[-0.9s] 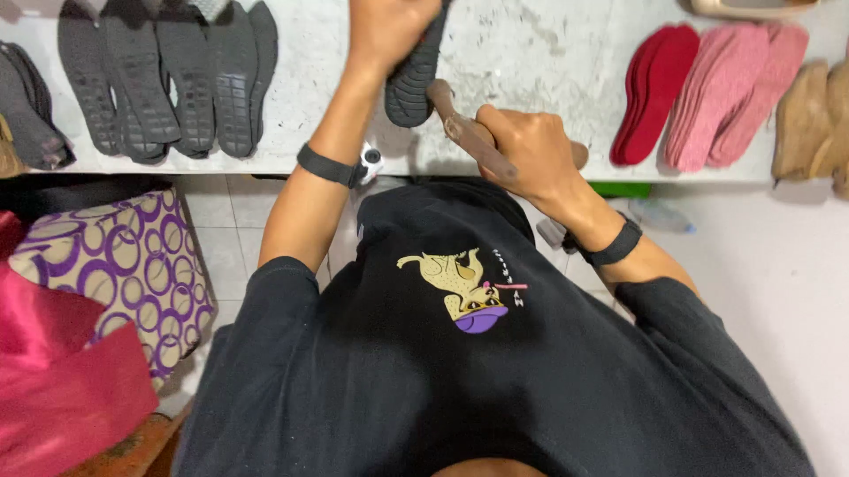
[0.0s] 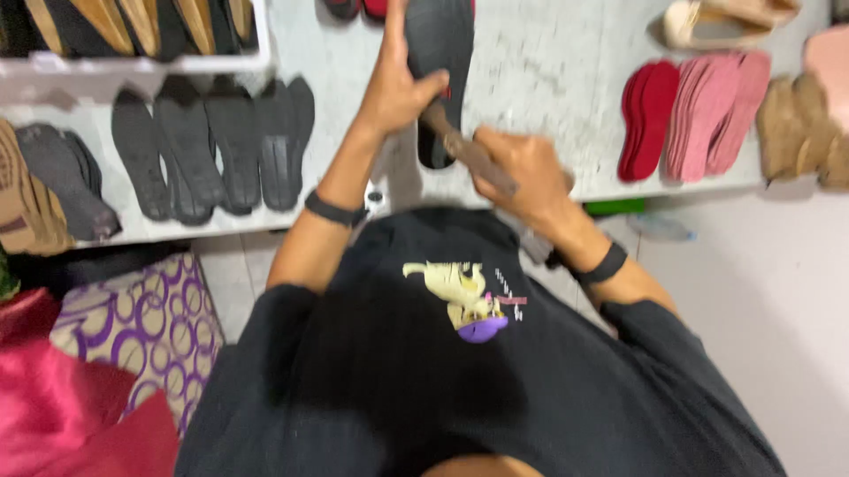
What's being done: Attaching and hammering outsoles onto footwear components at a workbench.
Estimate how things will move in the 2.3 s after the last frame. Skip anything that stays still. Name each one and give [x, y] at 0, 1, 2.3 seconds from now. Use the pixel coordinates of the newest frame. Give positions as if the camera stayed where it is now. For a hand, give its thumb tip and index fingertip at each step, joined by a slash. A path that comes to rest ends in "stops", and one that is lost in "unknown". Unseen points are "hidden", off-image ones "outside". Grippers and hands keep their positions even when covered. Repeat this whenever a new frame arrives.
red shoe with black ribbed outsole: [439, 66] [426, 100] [403, 100]
hammer with wooden handle: [478, 154] [495, 81] [480, 125]
left hand: [445, 81]/outside [424, 127]/[417, 19] [409, 109]/[363, 29]
right hand: [467, 159]/[487, 165] [475, 79]/[479, 84] [478, 136]/[484, 125]

